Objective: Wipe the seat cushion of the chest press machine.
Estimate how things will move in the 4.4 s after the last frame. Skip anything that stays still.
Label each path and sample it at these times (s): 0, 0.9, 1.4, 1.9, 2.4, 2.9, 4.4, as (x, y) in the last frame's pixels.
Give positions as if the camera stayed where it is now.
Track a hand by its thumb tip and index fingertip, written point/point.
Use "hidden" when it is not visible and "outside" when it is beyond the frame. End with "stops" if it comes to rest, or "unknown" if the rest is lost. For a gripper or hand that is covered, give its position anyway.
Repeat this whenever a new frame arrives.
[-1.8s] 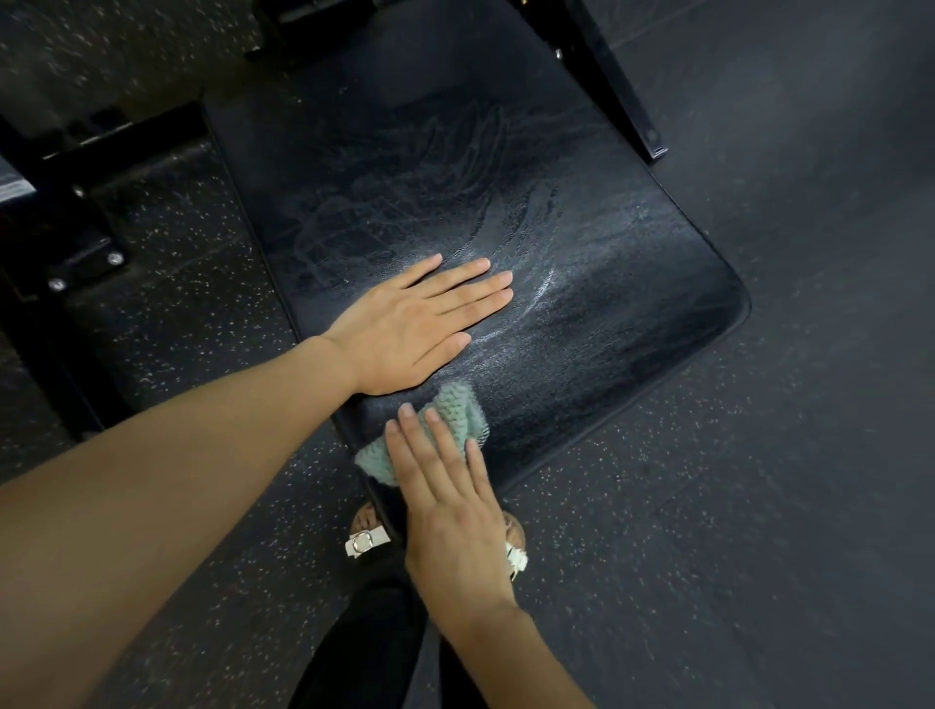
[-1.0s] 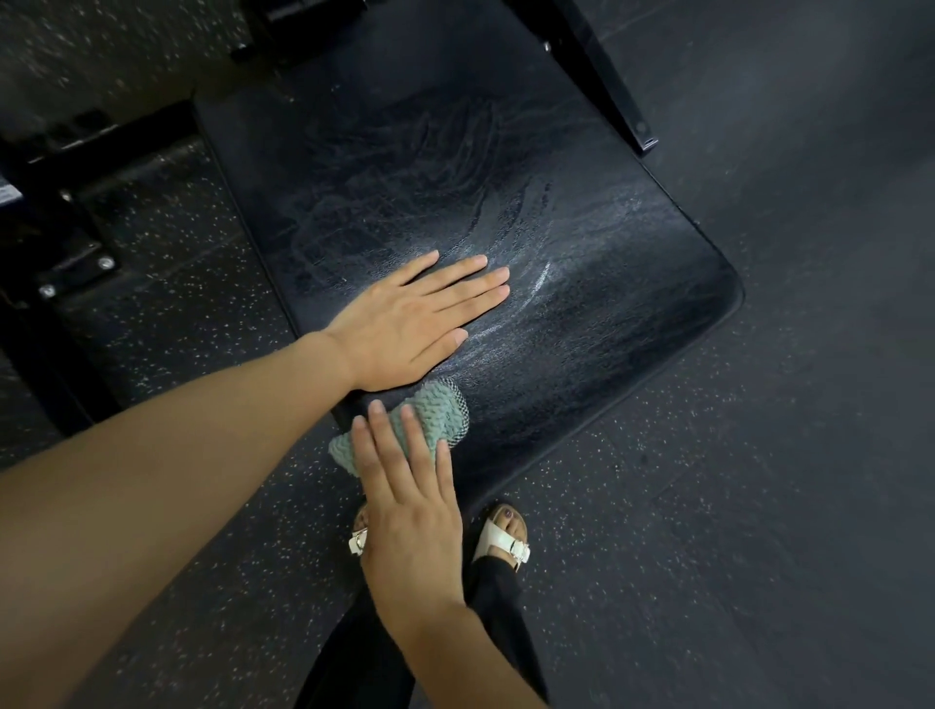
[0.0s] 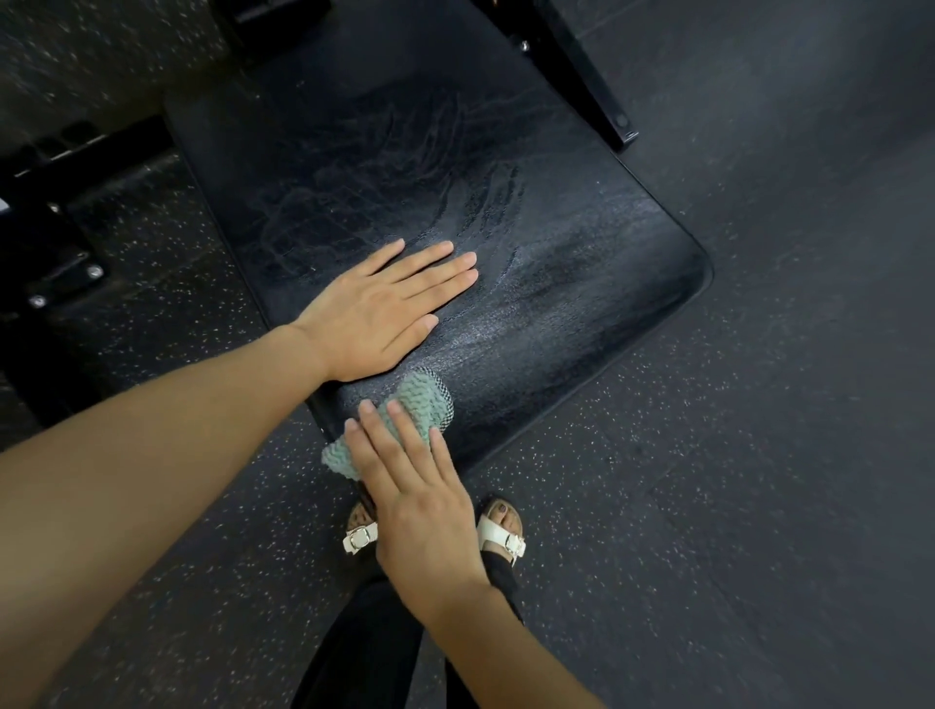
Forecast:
small green cleaning cloth: (397, 421) (542, 324) (535, 352) (549, 347) (527, 388) (518, 414) (454, 473)
left hand: (434, 313)/(468, 266) (441, 374)/(441, 303) (449, 395)/(438, 311) (458, 398)/(448, 315) (465, 435)/(460, 356) (470, 509)/(449, 454) (413, 494)/(402, 506)
right hand: (390, 501)/(358, 419) (537, 364)/(515, 311) (519, 397)/(498, 333) (543, 375)/(525, 332) (510, 411)/(487, 376) (519, 428)/(500, 402) (427, 470)/(433, 501)

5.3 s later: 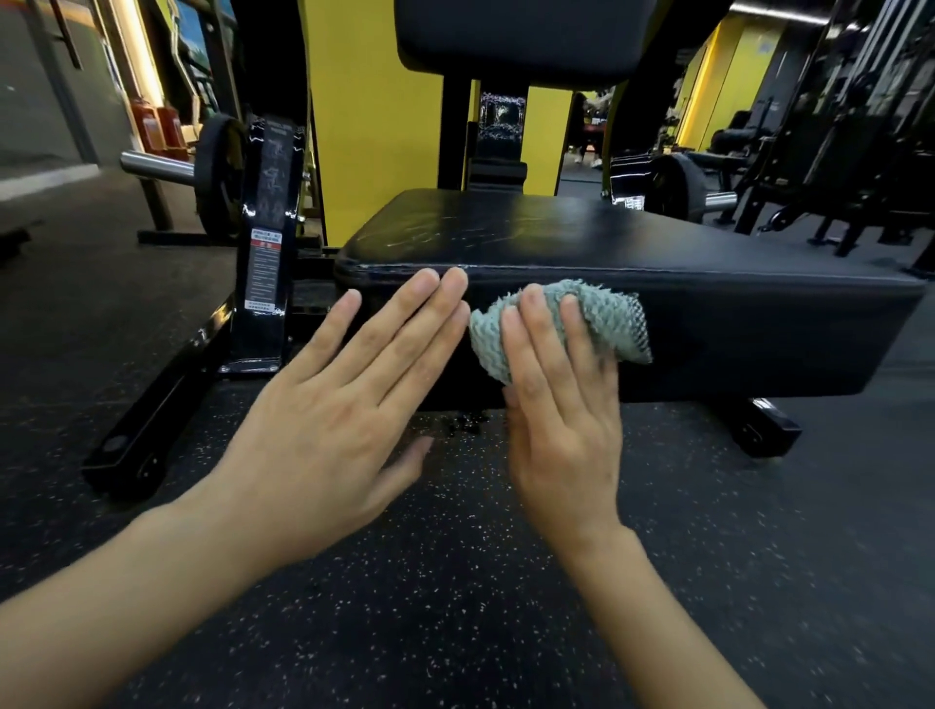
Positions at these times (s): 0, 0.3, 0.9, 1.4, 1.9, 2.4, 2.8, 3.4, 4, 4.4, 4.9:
small green cleaning cloth: (558, 325) (748, 319) (599, 326) (806, 322) (657, 331) (867, 330) (754, 342) (915, 330) (806, 337) (889, 339) (829, 324)
left hand: (433, 419)/(452, 290) (459, 413)/(501, 296) (476, 418)/(516, 299) (496, 413)/(542, 302) (522, 415)/(569, 303) (572, 410)/(627, 301) (611, 410)/(669, 303) (648, 408)/(705, 303) (652, 404)/(718, 304) (639, 401)/(705, 303) (609, 392)/(668, 293)
right hand: (520, 369)/(533, 308) (693, 352)/(728, 293) (542, 366)/(578, 308) (748, 346)/(790, 295) (603, 370)/(640, 315) (813, 356)/(853, 309) (687, 373)/(735, 318) (871, 352)/(918, 308) (745, 367)/(796, 317) (864, 375)/(919, 332) (772, 356)/(809, 300)

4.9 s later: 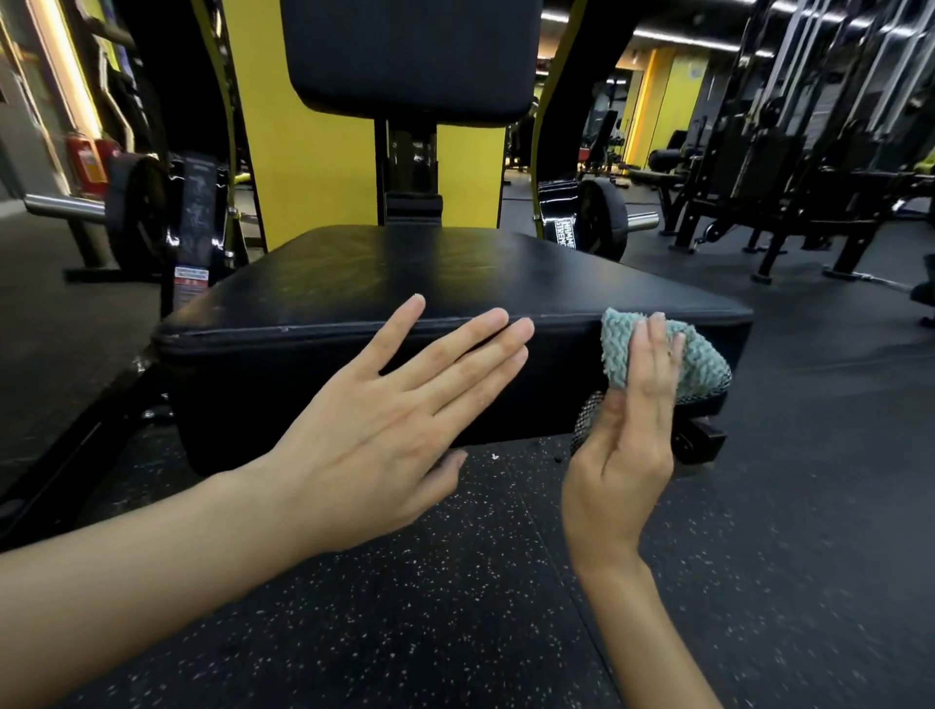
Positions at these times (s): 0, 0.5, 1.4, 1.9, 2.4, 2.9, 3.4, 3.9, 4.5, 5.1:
small green cleaning cloth: (663, 355) (655, 302) (709, 297) (624, 283) (652, 267) (609, 264) (614, 255) (629, 251) (647, 265) (624, 280)
left hand: (461, 435)/(508, 337) (505, 409)/(540, 315) (674, 362)/(599, 303) (741, 334)/(595, 300) (753, 320)/(590, 299) (759, 324)/(585, 296) (694, 268)/(612, 279) (701, 267)/(642, 243) (728, 351)/(716, 281) (721, 382)/(718, 295)
right hand: (619, 388)/(646, 333) (642, 337)/(633, 280) (736, 338)/(680, 286) (648, 309)/(602, 272) (683, 281)/(627, 279) (637, 279)/(588, 275) (644, 271)/(599, 269) (647, 269)/(621, 259) (658, 297)/(639, 269) (630, 313)/(619, 271)

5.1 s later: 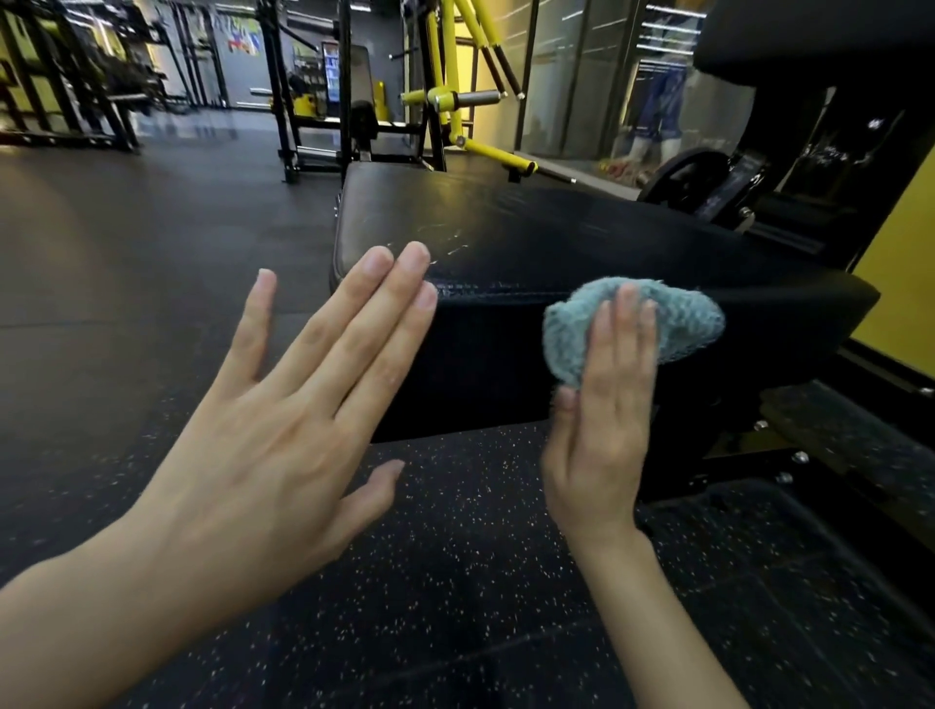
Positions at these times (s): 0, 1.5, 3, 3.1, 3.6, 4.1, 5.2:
small green cleaning cloth: (628, 325) (703, 334) (748, 342) (755, 340) (856, 329) (776, 355) (832, 267)
left hand: (397, 445)/(413, 278) (501, 445)/(536, 300) (627, 422)/(689, 312) (632, 419)/(697, 310) (648, 416)/(716, 316) (668, 414)/(734, 314) (660, 384)/(712, 276)
right hand: (578, 368)/(621, 299) (638, 364)/(695, 310) (696, 377)/(737, 322) (702, 374)/(742, 321) (824, 350)/(868, 325) (719, 383)/(765, 338) (822, 307)/(835, 256)

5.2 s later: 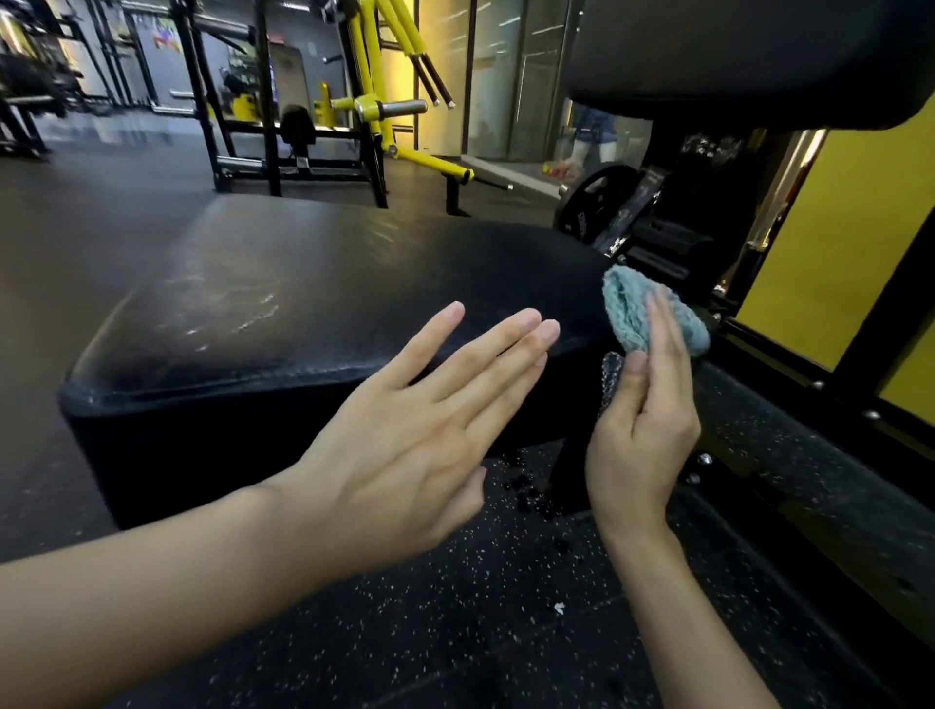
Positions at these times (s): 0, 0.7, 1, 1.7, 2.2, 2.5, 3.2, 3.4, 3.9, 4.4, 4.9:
small green cleaning cloth: (650, 314) outside outside hidden hidden hidden outside outside outside outside (469, 101)
left hand: (478, 446)/(526, 332) outside outside unknown
right hand: (642, 353)/(654, 302) outside outside unknown

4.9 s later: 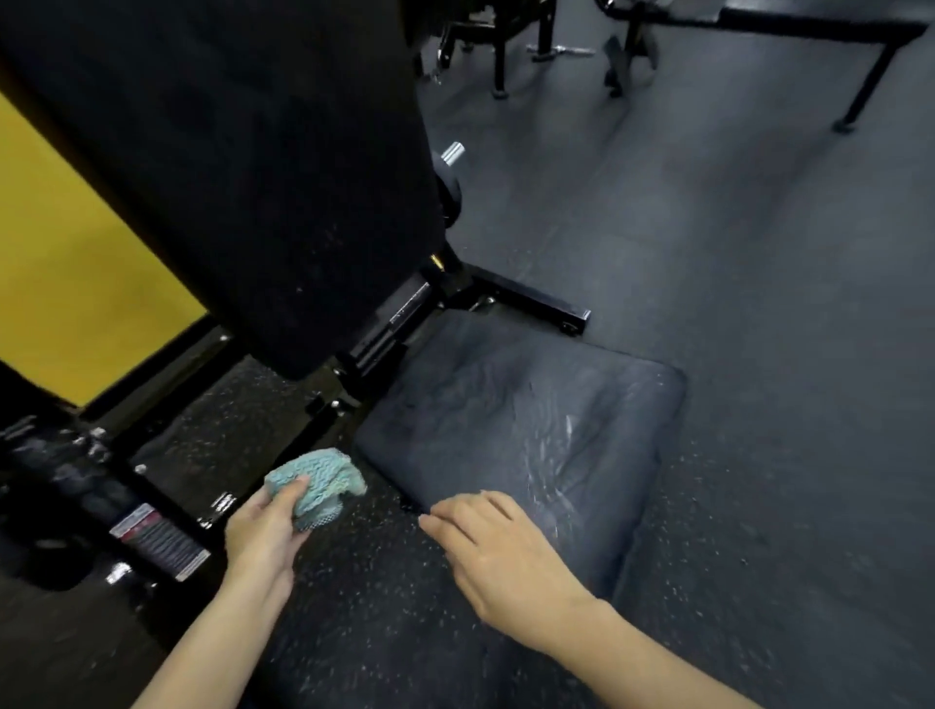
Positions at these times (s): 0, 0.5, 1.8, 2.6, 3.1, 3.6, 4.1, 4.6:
small green cleaning cloth: (317, 485) (343, 477) (358, 464) (359, 451) (389, 481) (384, 462) (387, 487) (399, 481)
left hand: (309, 478)/(305, 468) (337, 475)/(334, 465) (377, 475)/(351, 445) (373, 466)/(351, 452) (420, 505)/(394, 475) (407, 470)/(375, 470) (418, 507)/(392, 476) (417, 488)/(394, 492)
right hand: (453, 574)/(422, 527) (453, 560)/(435, 505) (429, 539)/(424, 498) (432, 538)/(424, 498) (442, 537)/(426, 499) (445, 533)/(426, 498) (446, 537)/(426, 501) (478, 562)/(452, 525)

